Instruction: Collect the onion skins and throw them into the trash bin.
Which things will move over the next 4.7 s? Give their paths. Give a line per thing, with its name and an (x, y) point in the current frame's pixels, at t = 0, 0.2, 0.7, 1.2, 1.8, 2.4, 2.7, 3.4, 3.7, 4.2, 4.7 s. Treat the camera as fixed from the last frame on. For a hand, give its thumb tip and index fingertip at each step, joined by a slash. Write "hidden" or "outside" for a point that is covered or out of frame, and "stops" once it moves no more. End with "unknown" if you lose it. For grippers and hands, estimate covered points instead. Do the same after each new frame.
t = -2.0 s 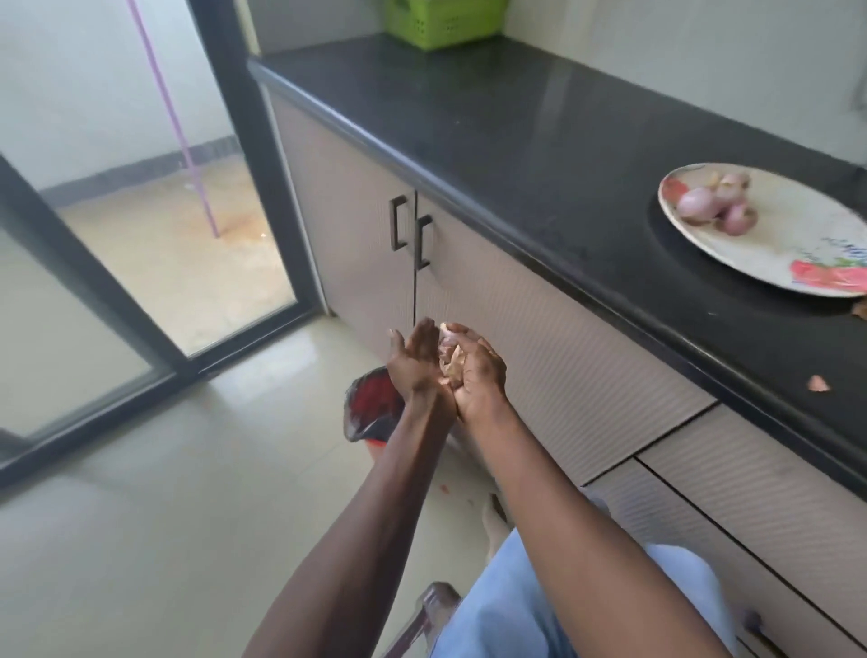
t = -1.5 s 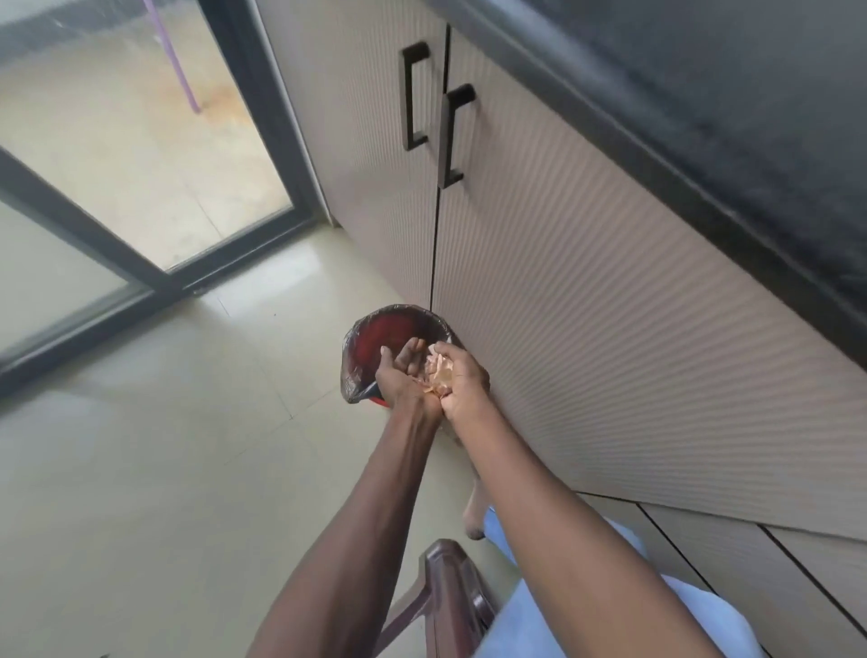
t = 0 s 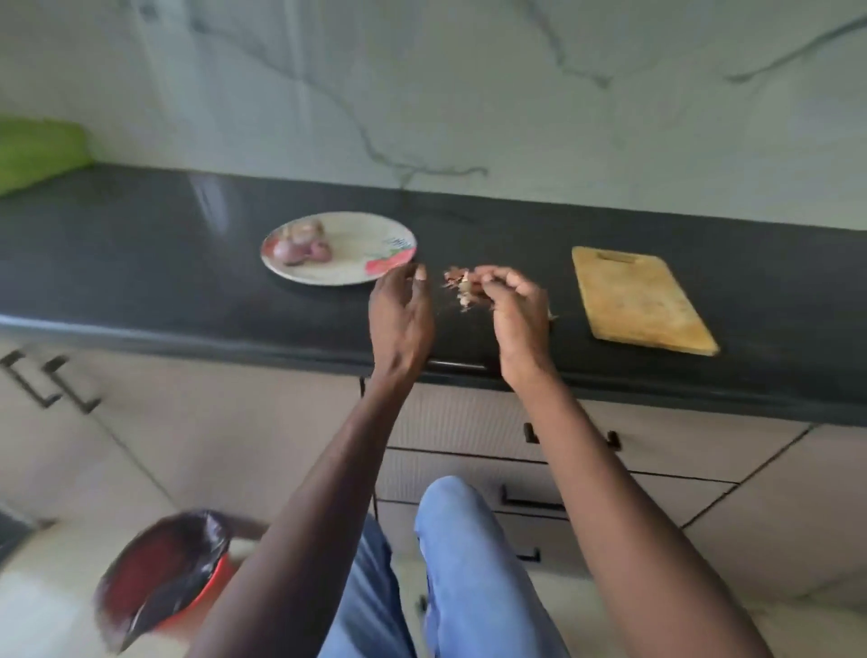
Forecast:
pile of onion skins: (467, 288) (467, 288) (490, 278) (489, 279) (486, 291) (470, 291) (467, 286) (460, 286) (441, 287) (447, 295) (453, 303)
left hand: (420, 271)/(427, 271) (440, 296)/(394, 289) (450, 256)/(419, 266) (472, 239)/(462, 252) (467, 241)/(465, 252) (448, 236)/(442, 242) (437, 237)/(430, 238) (407, 236)/(431, 249) (384, 233)/(397, 243) (417, 255)/(424, 268) (438, 270)/(435, 274)
right hand: (483, 285)/(472, 276) (547, 290)/(562, 288) (516, 271)/(546, 264) (497, 247)/(496, 257) (514, 259)/(509, 283) (439, 322)/(498, 267) (435, 300)/(500, 252) (436, 311)/(465, 260) (416, 305)/(428, 258) (442, 293)/(446, 290) (448, 303)/(471, 312)

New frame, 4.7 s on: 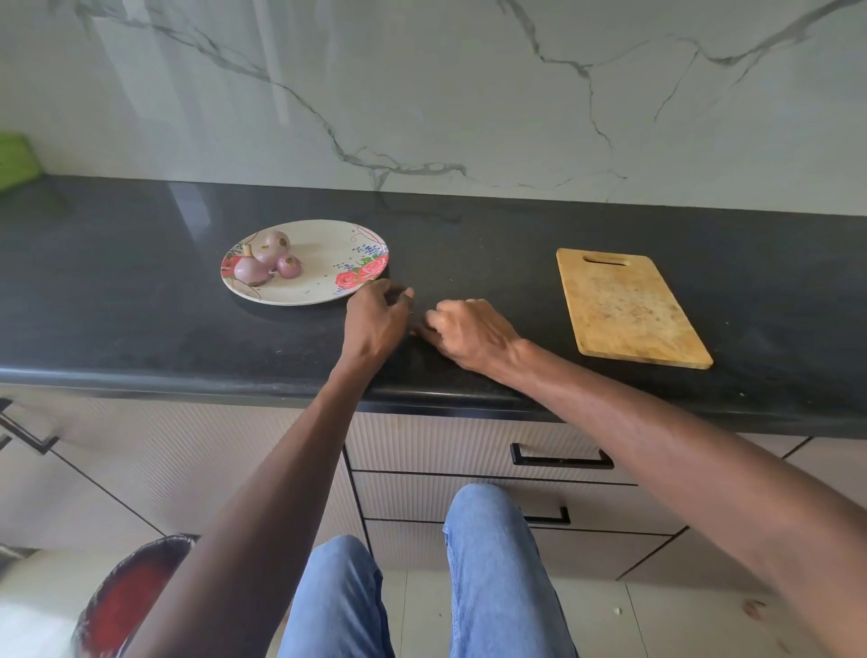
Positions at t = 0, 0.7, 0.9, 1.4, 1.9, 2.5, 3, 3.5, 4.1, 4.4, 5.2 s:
pile of onion skins: (423, 328) (447, 291) (331, 314) (47, 514) (125, 567) (138, 603) hidden hidden hidden hidden hidden
left hand: (407, 289)/(405, 293) (359, 286)/(369, 289) (266, 299)/(282, 309) (3, 548)/(20, 553) (147, 610)/(148, 620) (95, 613)/(112, 622) (68, 571)/(96, 571) (231, 348)/(263, 377) (408, 317)/(406, 311) (408, 315)/(404, 297) (423, 287)/(419, 285)
right hand: (419, 324)/(445, 332) (434, 275)/(438, 277) (314, 293)/(333, 302) (52, 506)/(66, 502) (123, 547)/(135, 567) (118, 581)/(130, 584) (111, 493)/(105, 547) (310, 347)/(280, 351) (420, 347)/(460, 317) (454, 338)/(494, 307) (449, 283)/(470, 266)

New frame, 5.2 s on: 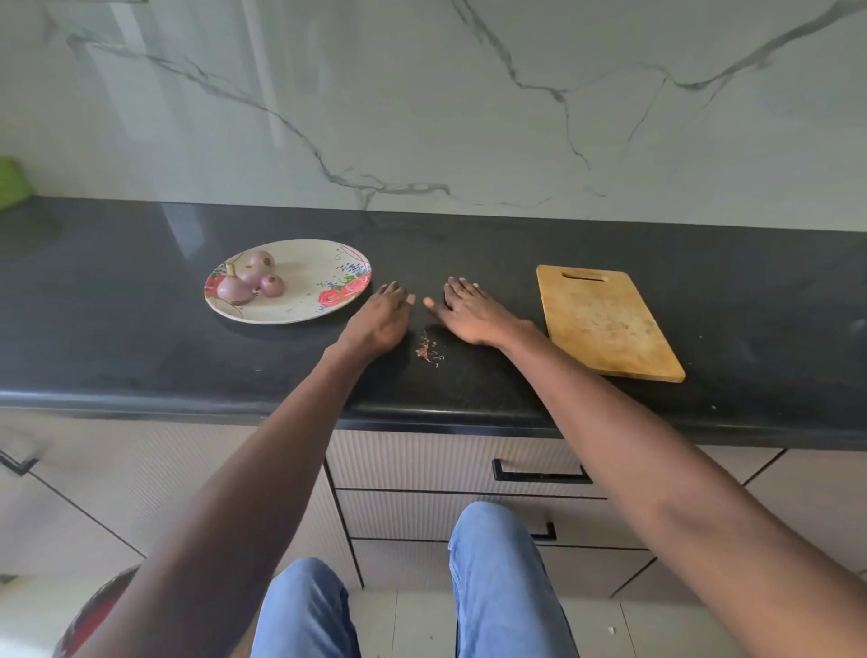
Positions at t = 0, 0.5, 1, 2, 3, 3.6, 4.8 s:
small onion skin scraps: (428, 350) (421, 359) hidden hidden (163, 404) (99, 538) hidden
left hand: (403, 304)/(400, 302) (408, 321)/(427, 346) (340, 294)/(380, 311) (343, 305)/(377, 322) (98, 392)/(145, 392) (17, 593)/(41, 587) (75, 619)/(87, 630)
right hand: (428, 300)/(451, 283) (432, 356)/(423, 343) (410, 353)/(418, 335) (432, 355)/(422, 366) (174, 395)/(172, 392) (106, 544)/(103, 532) (127, 578)/(129, 588)

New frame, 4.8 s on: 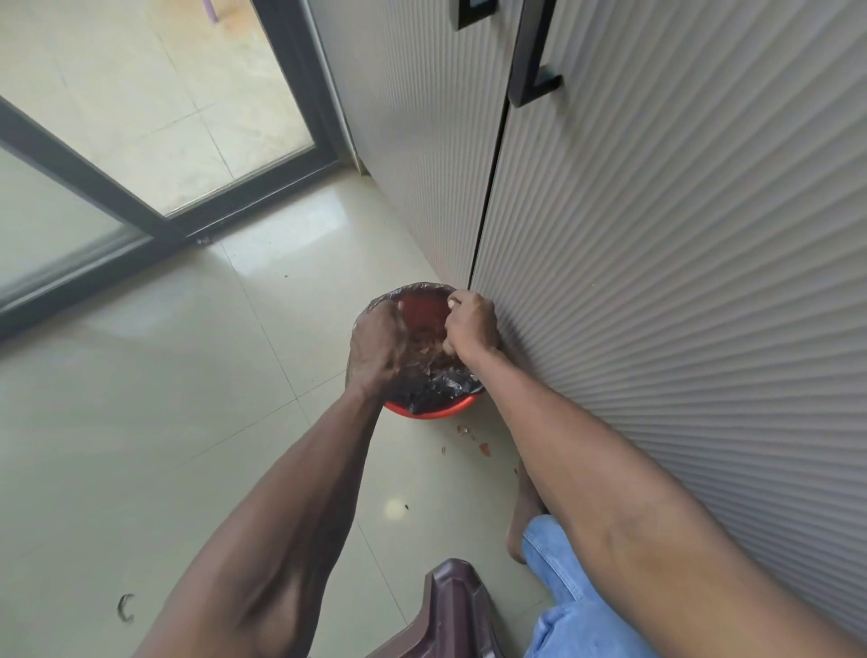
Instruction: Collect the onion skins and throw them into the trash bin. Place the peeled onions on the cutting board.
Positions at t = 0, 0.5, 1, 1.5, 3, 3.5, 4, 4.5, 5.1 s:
left hand: (397, 310)/(398, 332) (438, 351)/(411, 318) unknown
right hand: (449, 309)/(445, 321) (452, 339)/(450, 326) unknown

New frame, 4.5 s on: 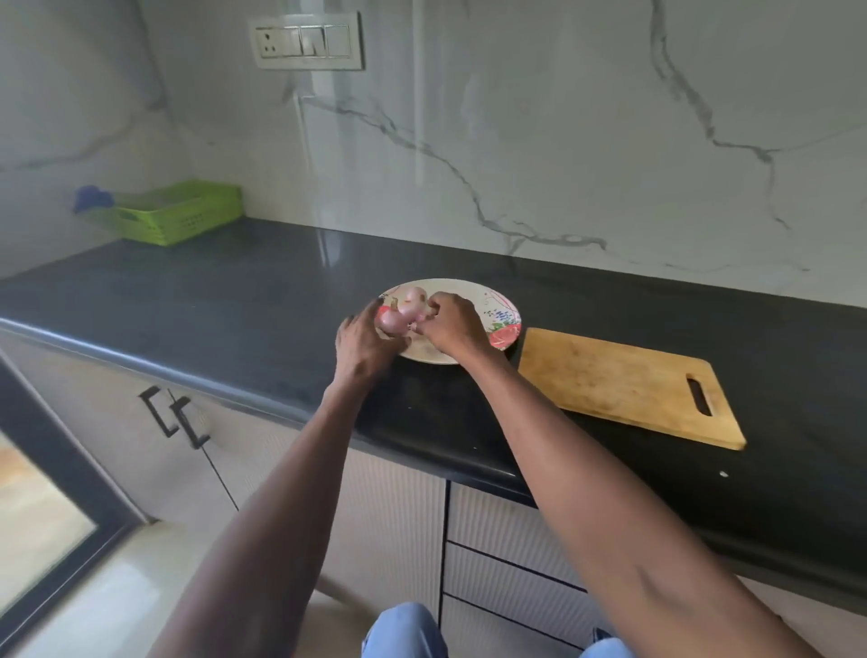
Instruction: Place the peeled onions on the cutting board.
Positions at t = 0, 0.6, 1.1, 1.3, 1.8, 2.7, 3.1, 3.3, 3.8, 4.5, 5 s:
small peeled onion: (427, 313) (468, 317) (645, 350) (635, 356) stops
large peeled onion: (393, 322) (411, 312) (593, 341) stops
pale peeled onion: (408, 308) (408, 308) (408, 308) (408, 308) (408, 308) (408, 308) (408, 308) (408, 308) (410, 311) (450, 306) (596, 368)
medium peeled onion: (416, 294) (416, 294) (416, 294) (416, 294) (416, 294) (416, 294) (416, 294) (416, 294) (423, 299) (510, 313) (641, 379)
left hand: (407, 337)/(381, 301) (421, 317)/(406, 306) (604, 346)/(597, 331) (600, 347)/(591, 348) (591, 349)/(582, 329) (605, 344)/(580, 312) (405, 312)/(401, 298) (419, 316)/(385, 296) (417, 315)/(398, 304) (458, 324)/(438, 304) (604, 384)/(588, 348)
right hand: (418, 323)/(428, 315) (464, 324)/(470, 306) (641, 351)/(649, 337) (643, 355)/(638, 351) (638, 361)/(643, 342) (646, 351)/(660, 329) (502, 314)/(498, 292) (457, 307)/(437, 286) (423, 312)/(415, 291) (506, 326)/(513, 303) (646, 398)/(646, 366)

